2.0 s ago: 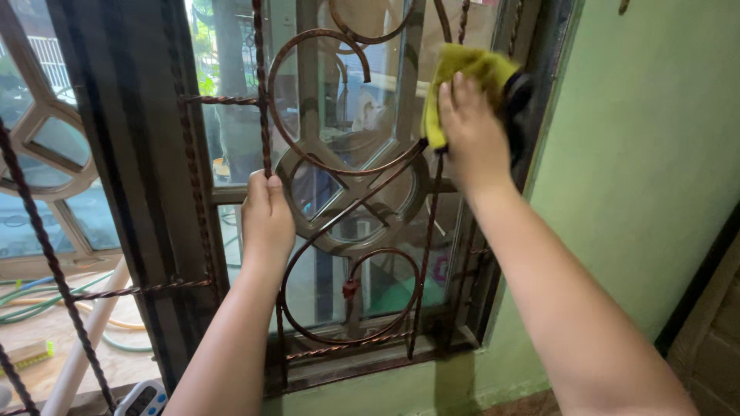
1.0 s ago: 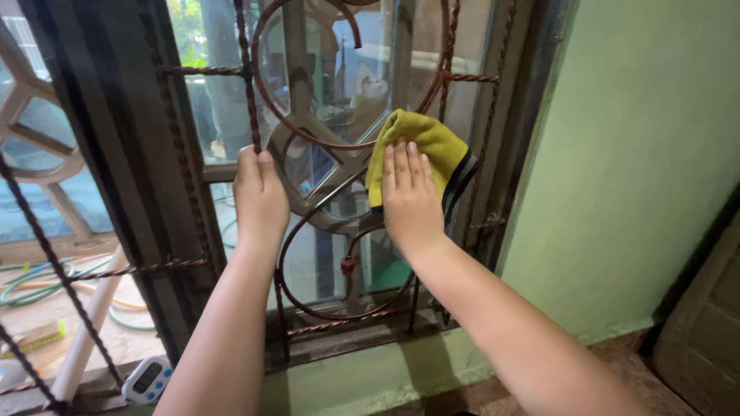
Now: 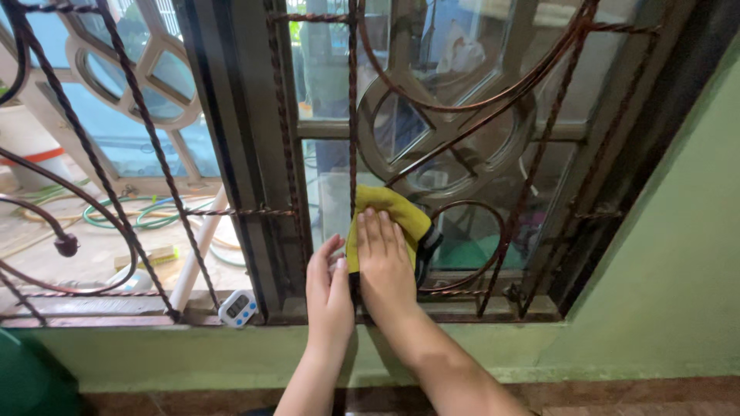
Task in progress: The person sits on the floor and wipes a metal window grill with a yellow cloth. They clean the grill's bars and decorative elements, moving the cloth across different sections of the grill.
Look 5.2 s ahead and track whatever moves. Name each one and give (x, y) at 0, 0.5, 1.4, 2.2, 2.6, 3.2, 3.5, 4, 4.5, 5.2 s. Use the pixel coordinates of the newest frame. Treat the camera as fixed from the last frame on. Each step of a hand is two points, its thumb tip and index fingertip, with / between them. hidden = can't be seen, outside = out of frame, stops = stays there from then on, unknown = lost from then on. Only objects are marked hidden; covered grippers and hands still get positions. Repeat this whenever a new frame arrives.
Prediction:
yellow cloth with black trim: (391, 229) (403, 281) (492, 271) (449, 227) (456, 223) (510, 261) (489, 298) (404, 291) (373, 248) (469, 152)
left hand: (341, 261)/(336, 238) (367, 293)/(360, 274) (498, 334)/(493, 292) (451, 292)/(432, 249) (464, 303)/(448, 253) (513, 336)/(506, 288) (493, 360)/(480, 317) (409, 341)/(387, 308) (386, 317)/(361, 275) (427, 267)/(405, 213)
right hand: (361, 253)/(363, 214) (371, 304)/(374, 272) (450, 289)/(477, 264) (404, 258)/(421, 212) (416, 254)/(431, 210) (465, 283)/(489, 252) (442, 319)/(470, 290) (360, 321)/(379, 285) (336, 286)/(343, 239) (453, 186)/(449, 141)

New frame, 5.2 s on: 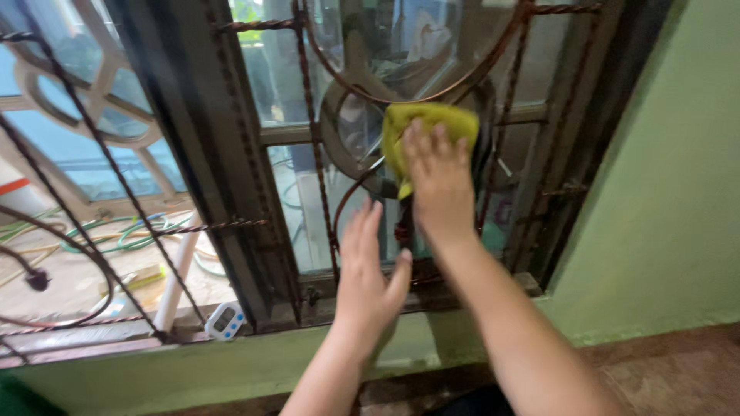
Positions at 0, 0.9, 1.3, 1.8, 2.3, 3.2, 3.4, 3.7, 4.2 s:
yellow cloth with black trim: (430, 141) (651, 33) (536, 43) (443, 276) (423, 319) (418, 320) (418, 316) (412, 323) (423, 335)
left hand: (403, 256)/(375, 207) (400, 217)/(376, 165) (396, 213)/(373, 163) (390, 262)/(382, 226) (433, 338)/(425, 313) (443, 345)/(439, 329) (438, 340)/(435, 328) (442, 342)/(442, 325) (387, 315)/(385, 305)
right hand: (420, 176)/(410, 133) (675, 26)/(679, 5) (487, 111)/(502, 28) (466, 258)/(446, 247) (450, 302)/(423, 282) (455, 303)/(418, 295) (437, 316)/(416, 297) (450, 307)/(416, 297) (463, 297)/(426, 288)

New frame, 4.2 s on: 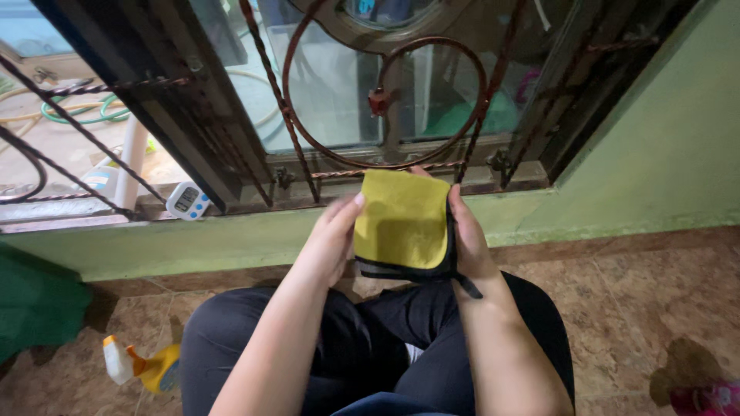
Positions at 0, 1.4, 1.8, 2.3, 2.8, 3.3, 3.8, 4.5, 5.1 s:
yellow cloth with black trim: (404, 224) (545, 166) (410, 173) (363, 178) (462, 174) (463, 171) (531, 174) (483, 153) (495, 102)
left hand: (361, 201)/(363, 190) (364, 200)/(338, 159) (306, 197)/(284, 170) (301, 204)/(297, 181) (332, 220)/(330, 186) (335, 216)/(331, 182) (336, 217)/(332, 184) (377, 201)/(374, 161) (376, 200)/(372, 161)
right hand: (457, 184)/(414, 171) (536, 204)/(565, 177) (377, 198)/(395, 162) (350, 212)/(343, 178) (450, 210)/(452, 174) (430, 204)/(447, 162) (535, 198)/(555, 184) (484, 178)/(487, 150) (485, 122)/(496, 97)

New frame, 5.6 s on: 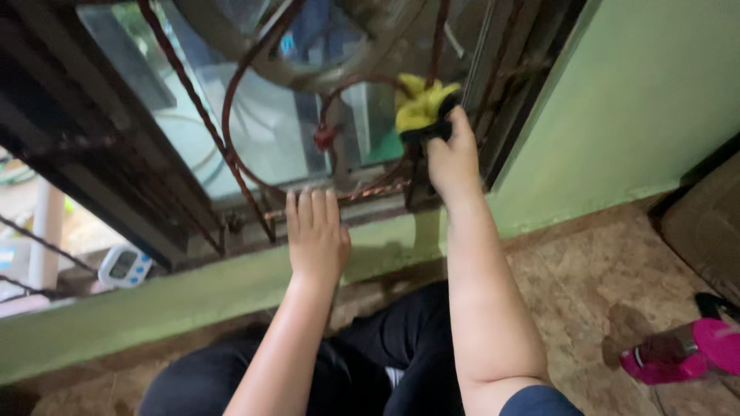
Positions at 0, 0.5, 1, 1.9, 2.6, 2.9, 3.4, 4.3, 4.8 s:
yellow cloth with black trim: (425, 109) (427, 125) (445, 64) (417, 156) (433, 78) (424, 116) (430, 179) (361, 253) (548, 158)
left hand: (337, 225)/(329, 188) (337, 232)/(325, 194) (340, 227)/(328, 188) (340, 224)/(327, 190) (337, 228)/(328, 195) (334, 225)/(325, 194) (337, 226)/(326, 189) (338, 252)/(289, 212) (396, 204)/(383, 167)
right hand: (427, 129)/(432, 94) (422, 142)/(428, 123) (439, 91)/(450, 63) (420, 172)/(423, 144) (429, 97)/(438, 76) (421, 134)/(426, 115) (429, 201)/(431, 184) (387, 258)/(370, 235) (501, 165)/(538, 148)

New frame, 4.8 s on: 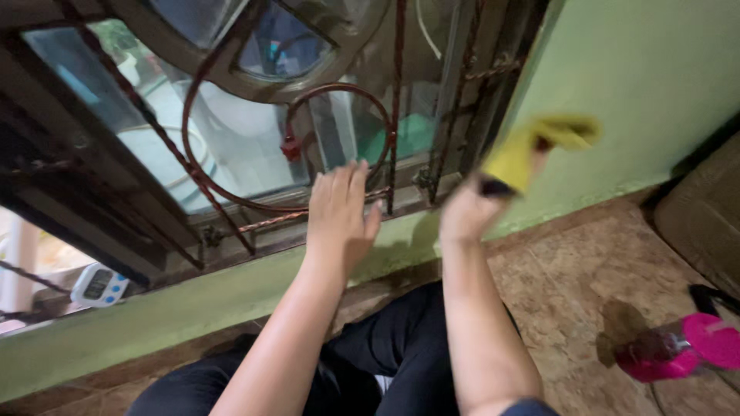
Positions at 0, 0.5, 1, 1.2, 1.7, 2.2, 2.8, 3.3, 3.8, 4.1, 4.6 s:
yellow cloth with black trim: (530, 150) (431, 173) (451, 125) (456, 156) (195, 187) (138, 206) (133, 169) (184, 219) (154, 183) (182, 227) (120, 172)
left hand: (375, 206)/(359, 168) (374, 199)/(355, 172) (370, 197)/(366, 161) (351, 204)/(346, 167) (100, 292)/(71, 279) (43, 256)/(18, 247) (90, 267)/(65, 250) (117, 248)/(100, 230) (126, 261)/(106, 239) (137, 254)/(116, 233) (108, 257)/(84, 234)
right hand: (482, 160)/(519, 140) (433, 201)/(429, 168) (438, 176)/(447, 127) (440, 184)/(445, 155) (206, 214)/(209, 192) (165, 252)/(126, 214) (137, 209)/(139, 161) (182, 235)/(180, 218) (150, 203)/(151, 195) (185, 251)/(175, 234) (113, 191)/(117, 171)

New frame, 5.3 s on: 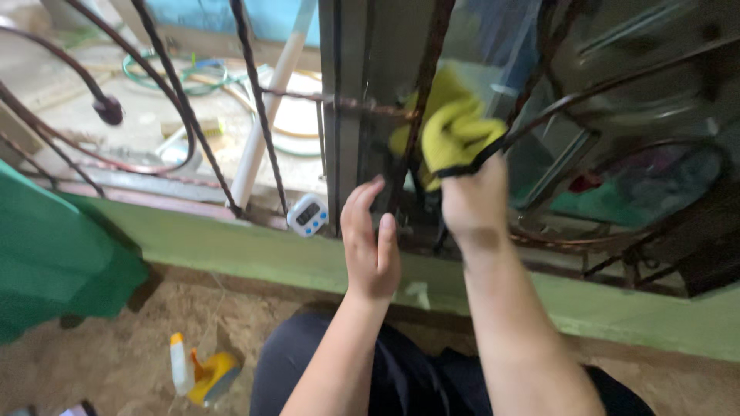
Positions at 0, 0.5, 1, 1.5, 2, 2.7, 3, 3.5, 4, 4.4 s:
yellow cloth with black trim: (453, 129) (409, 168) (444, 98) (403, 186) (400, 189) (481, 174) (467, 247) (471, 226) (512, 254) (608, 287)
left hand: (387, 215)/(378, 185) (393, 201)/(385, 178) (398, 223)/(390, 202) (385, 219)/(388, 192) (391, 221)/(388, 203) (416, 235)/(417, 222) (384, 228)/(384, 214) (414, 223)/(392, 186) (437, 236)/(416, 196) (485, 239)/(464, 191)
right hand: (436, 142)/(453, 133) (399, 179)/(401, 170) (420, 115)/(427, 96) (397, 199)/(399, 182) (394, 207)/(398, 179) (467, 210)/(461, 162) (466, 278)/(447, 237) (451, 240)/(454, 227) (498, 276)/(492, 250) (620, 296)/(618, 273)

